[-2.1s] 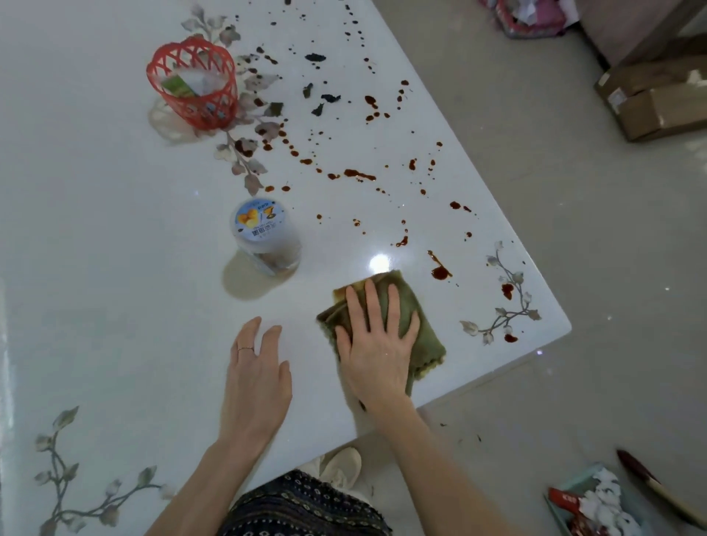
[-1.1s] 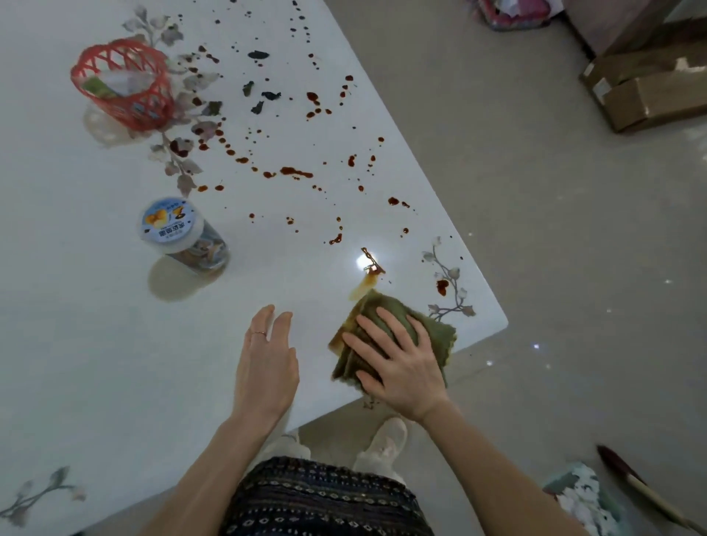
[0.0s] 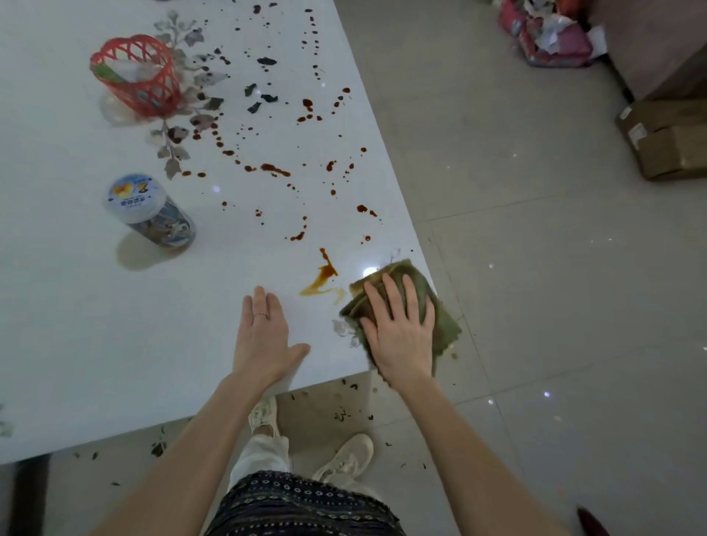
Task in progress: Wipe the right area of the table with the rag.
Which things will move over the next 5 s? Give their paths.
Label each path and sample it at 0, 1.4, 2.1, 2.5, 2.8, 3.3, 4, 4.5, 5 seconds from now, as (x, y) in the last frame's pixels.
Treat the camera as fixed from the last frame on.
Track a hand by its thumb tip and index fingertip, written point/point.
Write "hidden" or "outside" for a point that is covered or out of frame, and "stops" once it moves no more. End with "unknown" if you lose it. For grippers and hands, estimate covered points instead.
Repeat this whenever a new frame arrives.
olive green rag: (400, 316) (415, 303) (412, 304) (341, 318) (351, 286) (349, 278) (370, 274) (386, 270) (361, 286)
left hand: (309, 338)/(265, 288) (319, 351)/(267, 287) (320, 351)/(267, 286) (294, 331)/(264, 282) (260, 316)/(259, 279) (255, 311)/(256, 279) (283, 312)/(275, 283) (323, 344)/(304, 316) (320, 333)/(301, 301)
right hand: (368, 315)/(374, 288) (389, 290)/(404, 264) (386, 296)/(392, 274) (313, 337)/(303, 309) (320, 293)/(319, 267) (317, 281)/(323, 253) (343, 289)/(335, 261) (369, 296)/(347, 275) (345, 321)/(319, 301)

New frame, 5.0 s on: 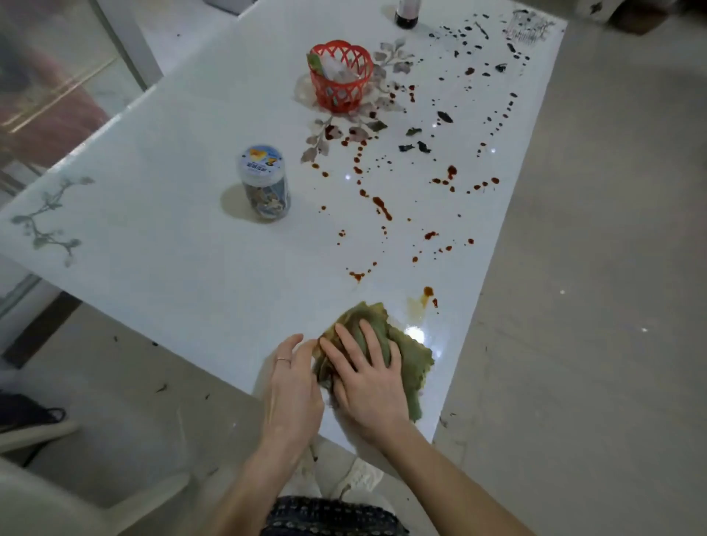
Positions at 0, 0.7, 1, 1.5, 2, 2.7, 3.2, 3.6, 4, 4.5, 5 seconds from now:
olive green rag: (373, 358) (371, 328) (382, 316) (418, 331) (434, 316) (434, 262) (433, 262) (428, 261) (402, 244) (367, 225) (353, 215)
left hand: (305, 372)/(312, 334) (317, 349)/(323, 311) (310, 351)/(312, 305) (351, 345)/(322, 312) (358, 345)/(323, 316) (359, 347)/(322, 317) (359, 346)/(322, 317) (357, 342)/(319, 311) (358, 348)/(325, 325) (344, 300)/(313, 278) (328, 260)/(295, 240)
right hand: (337, 377)/(330, 342) (338, 336)/(336, 305) (349, 326)/(348, 295) (391, 356)/(380, 322) (409, 339)/(397, 309) (413, 278)/(396, 260) (417, 280)/(396, 262) (415, 296)/(393, 269) (386, 260)/(367, 245) (351, 239)/(331, 225) (327, 224)/(312, 206)

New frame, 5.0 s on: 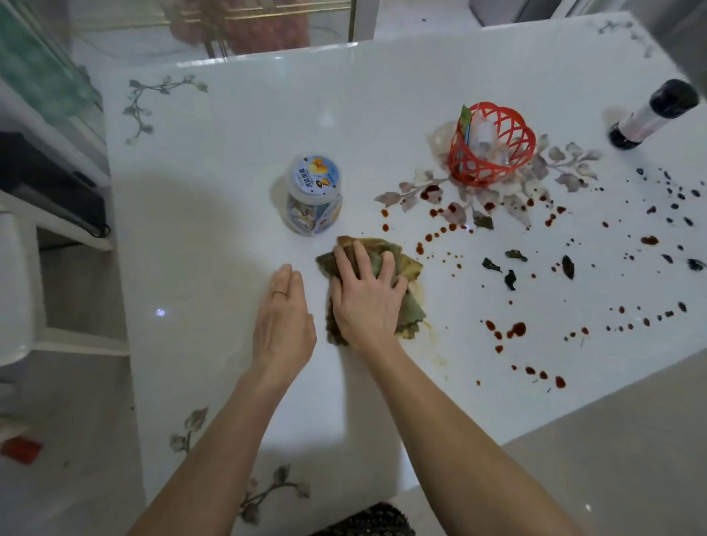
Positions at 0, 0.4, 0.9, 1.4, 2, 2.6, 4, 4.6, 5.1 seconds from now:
olive green rag: (371, 287) (376, 283) (385, 257) (391, 227) (395, 257) (405, 296) (423, 314) (421, 360) (443, 371)
left hand: (303, 311)/(292, 267) (316, 316)/(302, 270) (315, 320)/(302, 273) (314, 320)/(302, 275) (313, 322)/(301, 277) (308, 325)/(300, 280) (357, 331)/(344, 284) (340, 333)/(342, 288) (340, 338)/(342, 293)
right hand: (337, 276)/(343, 247) (343, 269)/(351, 244) (354, 245)/(361, 222) (363, 214)/(370, 189) (362, 248)/(371, 220) (373, 289)/(377, 262) (388, 308)/(393, 279) (384, 361)/(385, 327) (408, 383)/(404, 348)

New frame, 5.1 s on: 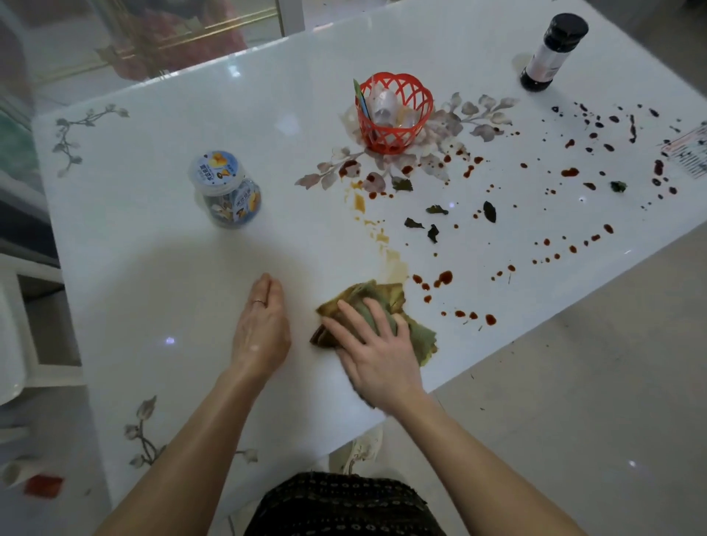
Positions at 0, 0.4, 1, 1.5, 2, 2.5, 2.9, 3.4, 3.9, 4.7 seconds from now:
olive green rag: (373, 329) (391, 340) (429, 336) (436, 329) (423, 313) (408, 289) (399, 282) (380, 262) (369, 241) (357, 185)
left hand: (273, 316)/(270, 274) (298, 333)/(292, 291) (296, 332)/(291, 293) (297, 331)/(291, 292) (298, 332)/(291, 290) (297, 329)/(292, 287) (290, 334)/(295, 304) (297, 296)/(297, 268) (303, 252)/(298, 220) (306, 244)/(302, 205)
right hand: (342, 346)/(334, 314) (364, 372)/(351, 341) (401, 366)/(387, 337) (405, 346)/(397, 311) (398, 322)/(382, 295) (381, 297)/(368, 271) (374, 290)/(363, 258) (360, 262)/(346, 236) (342, 238)/(339, 216) (332, 177)/(335, 153)

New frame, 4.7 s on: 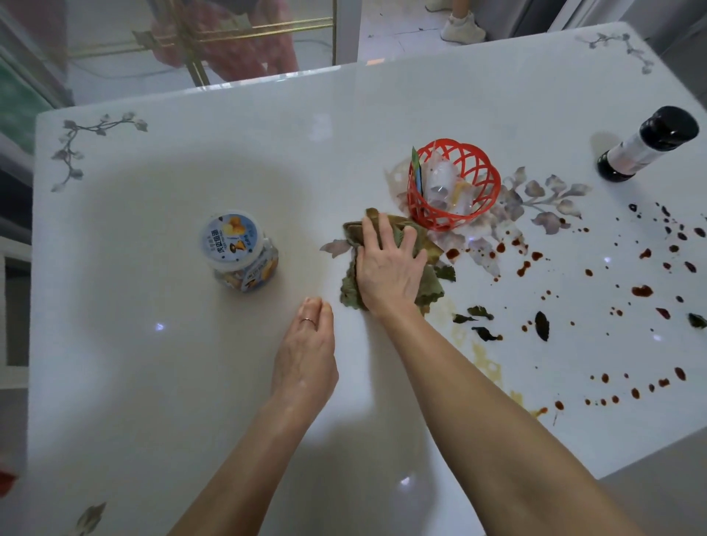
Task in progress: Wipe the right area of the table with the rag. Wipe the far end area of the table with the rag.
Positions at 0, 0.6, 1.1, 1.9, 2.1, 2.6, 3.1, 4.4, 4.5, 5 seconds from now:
olive green rag: (391, 261) (398, 276) (409, 270) (444, 299) (456, 289) (452, 325) (461, 321) (438, 323) (443, 317) (456, 370)
bunch of dark green leaf scraps: (477, 323) (477, 323) (477, 323) (501, 323) (507, 324) (509, 331) (517, 345) (505, 347) (505, 347) (529, 376)
right hand: (365, 247)/(372, 218) (372, 260)/(383, 231) (386, 252)/(394, 224) (421, 281)/(432, 253) (435, 272)/(448, 246) (430, 308)/(438, 278) (442, 301)/(451, 273) (419, 313)/(423, 285) (427, 308)/(432, 279) (438, 367)/(429, 330)

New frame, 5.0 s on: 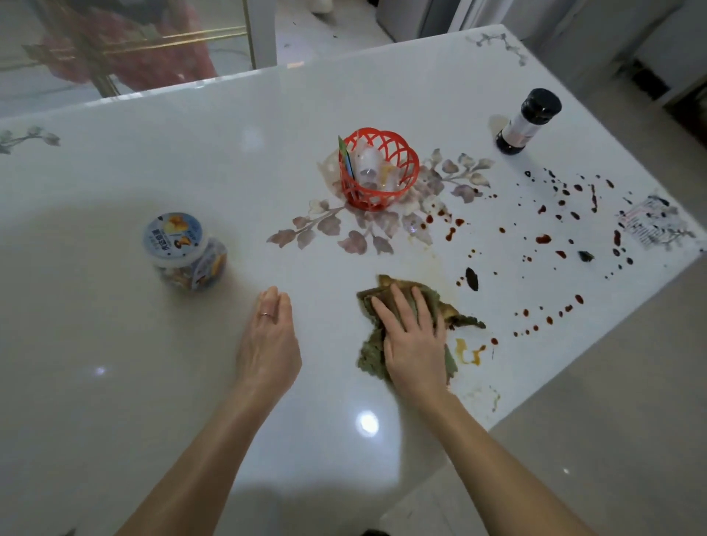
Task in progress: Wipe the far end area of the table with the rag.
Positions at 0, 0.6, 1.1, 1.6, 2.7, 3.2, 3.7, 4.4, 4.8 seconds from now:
olive green rag: (408, 329) (433, 344) (450, 379) (474, 390) (522, 331) (493, 328) (463, 294) (460, 272) (429, 264)
bunch of dark green leaf scraps: (467, 322) (488, 324) (490, 326) (490, 326) (550, 309) stops
left hand: (287, 331)/(280, 286) (339, 379)/(338, 329) (377, 399)/(371, 350) (382, 399)/(374, 352) (387, 397)/(374, 353) (389, 388)/(373, 357) (387, 369)/(377, 348) (374, 330)/(365, 304) (384, 323)/(378, 299)
right hand: (392, 330)/(380, 300) (413, 346)/(399, 316) (431, 387)/(411, 363) (458, 425)/(438, 379) (509, 338)/(487, 318) (480, 335)/(461, 316) (445, 300)/(437, 273) (441, 266)/(443, 240) (411, 264)/(402, 239)

